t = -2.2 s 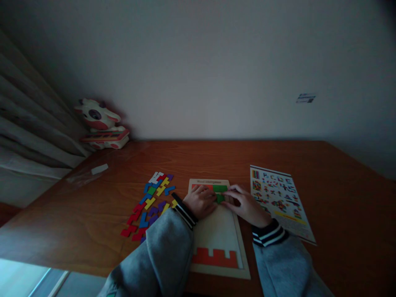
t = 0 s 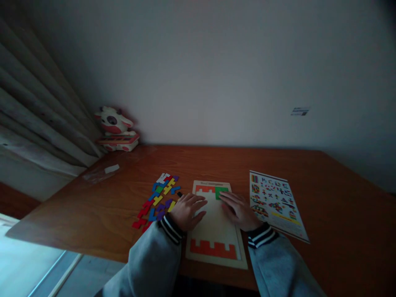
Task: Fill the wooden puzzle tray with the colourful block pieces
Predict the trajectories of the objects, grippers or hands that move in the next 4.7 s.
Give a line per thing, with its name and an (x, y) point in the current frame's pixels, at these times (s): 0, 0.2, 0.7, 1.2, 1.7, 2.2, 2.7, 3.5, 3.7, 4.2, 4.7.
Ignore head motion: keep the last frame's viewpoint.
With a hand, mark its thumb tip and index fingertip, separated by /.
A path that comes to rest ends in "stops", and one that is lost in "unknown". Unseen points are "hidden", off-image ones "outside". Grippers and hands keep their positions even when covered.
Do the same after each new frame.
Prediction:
yellow T-shaped block: (172, 205) (172, 205) (172, 205) (172, 205) (172, 205) (172, 205) (172, 205) (175, 206) (174, 208) (200, 227) (207, 208)
left hand: (204, 211)/(207, 202) (188, 228)/(194, 218) (168, 230)/(158, 208) (171, 236)/(169, 215) (171, 233)/(171, 220) (170, 232)/(170, 217) (169, 220)/(173, 211) (176, 209)/(177, 202) (179, 210)/(180, 206) (202, 229)/(203, 229) (197, 225)/(199, 218)
right hand: (224, 206)/(217, 197) (226, 207)/(221, 198) (241, 247)/(236, 230) (244, 247)/(240, 230) (242, 247)/(240, 230) (242, 246)/(240, 230) (242, 246)/(240, 230) (242, 245)/(239, 230) (241, 244)/(239, 230) (231, 242)/(228, 231) (210, 213)/(206, 209)

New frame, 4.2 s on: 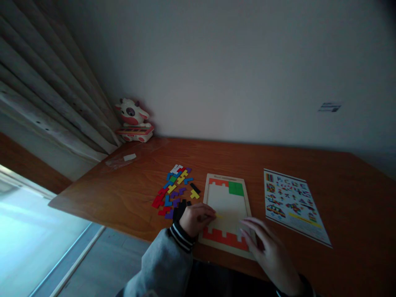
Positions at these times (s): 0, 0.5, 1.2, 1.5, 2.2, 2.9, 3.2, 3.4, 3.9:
yellow T-shaped block: (213, 215) (221, 199) (222, 188) (223, 185) stops
yellow T-shaped block: (195, 195) (195, 195) (195, 195) (195, 195) (195, 193) (210, 187) (214, 189) (215, 187) (215, 185)
left hand: (216, 217)/(217, 217) (211, 213)/(213, 207) (211, 215)/(215, 215) (211, 217)/(215, 215) (199, 199)/(195, 191) (208, 188)/(212, 188) (208, 193)/(216, 190) (213, 192)/(217, 189) (215, 191)/(216, 185)
right hand: (245, 233)/(242, 222) (224, 203)/(220, 199) (225, 191)/(223, 191) (226, 187)/(224, 187) (231, 185)/(229, 182) (239, 180)/(236, 179) (240, 180)/(238, 178) (240, 180)/(237, 178) (238, 182)/(234, 180)

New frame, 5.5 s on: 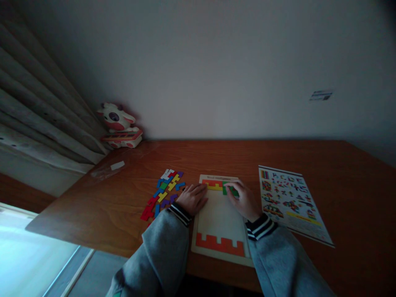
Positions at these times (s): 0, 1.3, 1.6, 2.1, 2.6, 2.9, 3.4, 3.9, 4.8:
yellow T-shaped block: (162, 196) (162, 196) (162, 196) (165, 195) (166, 196) (163, 199) (208, 226) (204, 231) (204, 234)
left hand: (206, 199)/(209, 189) (186, 228)/(190, 218) (175, 223)/(174, 209) (161, 200)/(166, 197) (163, 202)/(171, 199) (166, 202)/(175, 197) (204, 227)/(208, 226) (200, 224)/(204, 222) (174, 187)/(178, 184)
right hand: (229, 188)/(225, 186) (240, 212)/(235, 204) (251, 229)/(248, 218) (253, 228)/(250, 217) (254, 228)/(251, 218) (254, 228)/(251, 218) (219, 236)/(214, 226) (206, 249)/(204, 234) (206, 253)/(202, 239)

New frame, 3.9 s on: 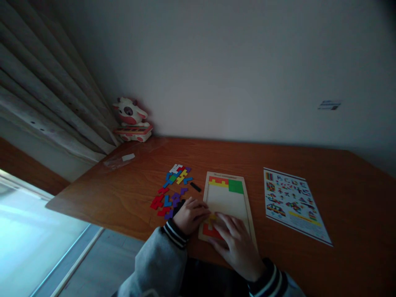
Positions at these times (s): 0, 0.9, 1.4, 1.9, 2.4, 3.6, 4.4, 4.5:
yellow T-shaped block: (180, 179) (180, 179) (180, 184) (179, 186) (179, 183) (227, 219) (227, 223) (227, 224)
yellow T-shaped block: (184, 173) (184, 173) (184, 173) (185, 179) (183, 176) (237, 221) (239, 225) (239, 227)
left hand: (208, 214)/(211, 213) (183, 180)/(186, 178) (183, 185)/(186, 183) (183, 185)/(184, 181) (183, 184)/(184, 182) (227, 216)/(230, 217) (225, 239)/(229, 232) (224, 239)/(229, 233)
right hand: (212, 237)/(211, 223) (213, 240)/(210, 227) (202, 214)/(197, 209) (187, 180)/(182, 177) (183, 176)/(182, 172) (243, 220)/(235, 218) (243, 242)/(238, 229) (243, 242)/(238, 231)

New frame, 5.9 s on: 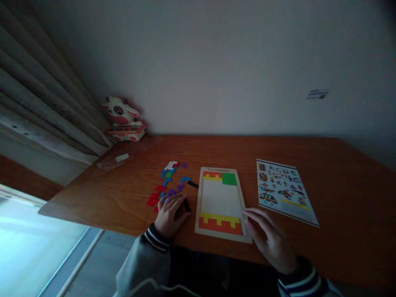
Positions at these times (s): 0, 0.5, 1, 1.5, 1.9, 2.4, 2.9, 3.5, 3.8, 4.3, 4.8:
black bar block: (187, 205) (242, 218) (242, 224) (243, 228) stops
left hand: (189, 212)/(186, 197) (248, 228)/(243, 212) (248, 251)/(247, 224) (246, 249)/(243, 239) (194, 217)/(199, 213) (159, 204)/(156, 193) (155, 203)/(155, 194) (157, 202)/(157, 191) (158, 202)/(161, 191) (161, 199)/(164, 194) (165, 198)/(165, 192)
right hand: (250, 225)/(245, 213) (255, 219)/(250, 209) (255, 218)/(250, 209) (248, 218)/(245, 211) stops

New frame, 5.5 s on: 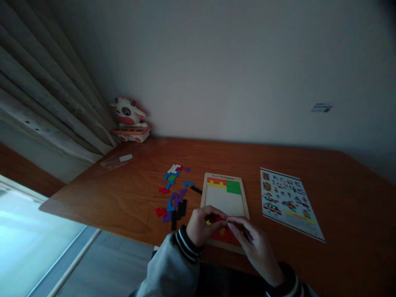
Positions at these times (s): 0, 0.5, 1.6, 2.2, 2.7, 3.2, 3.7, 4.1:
red Z-shaped block: (226, 221) (247, 216) (245, 211) (238, 219) (242, 222) stops
red Z-shaped block: (215, 219) (217, 221) (217, 224) (217, 224) (217, 222) (222, 228) (237, 216) (233, 216)
left hand: (227, 223)/(225, 218) (225, 222)/(225, 219) (224, 223)/(227, 223) (224, 223)/(227, 224) (225, 222)/(226, 220) (234, 240)/(225, 219) (233, 244)/(235, 234) (232, 240)/(234, 235)
right hand: (232, 227)/(228, 220) (254, 215)/(251, 211) (247, 216)/(245, 206) (238, 229)/(234, 217) (241, 234)/(241, 212) (233, 232)/(229, 226) (245, 216)/(239, 211) (239, 212)/(234, 211)

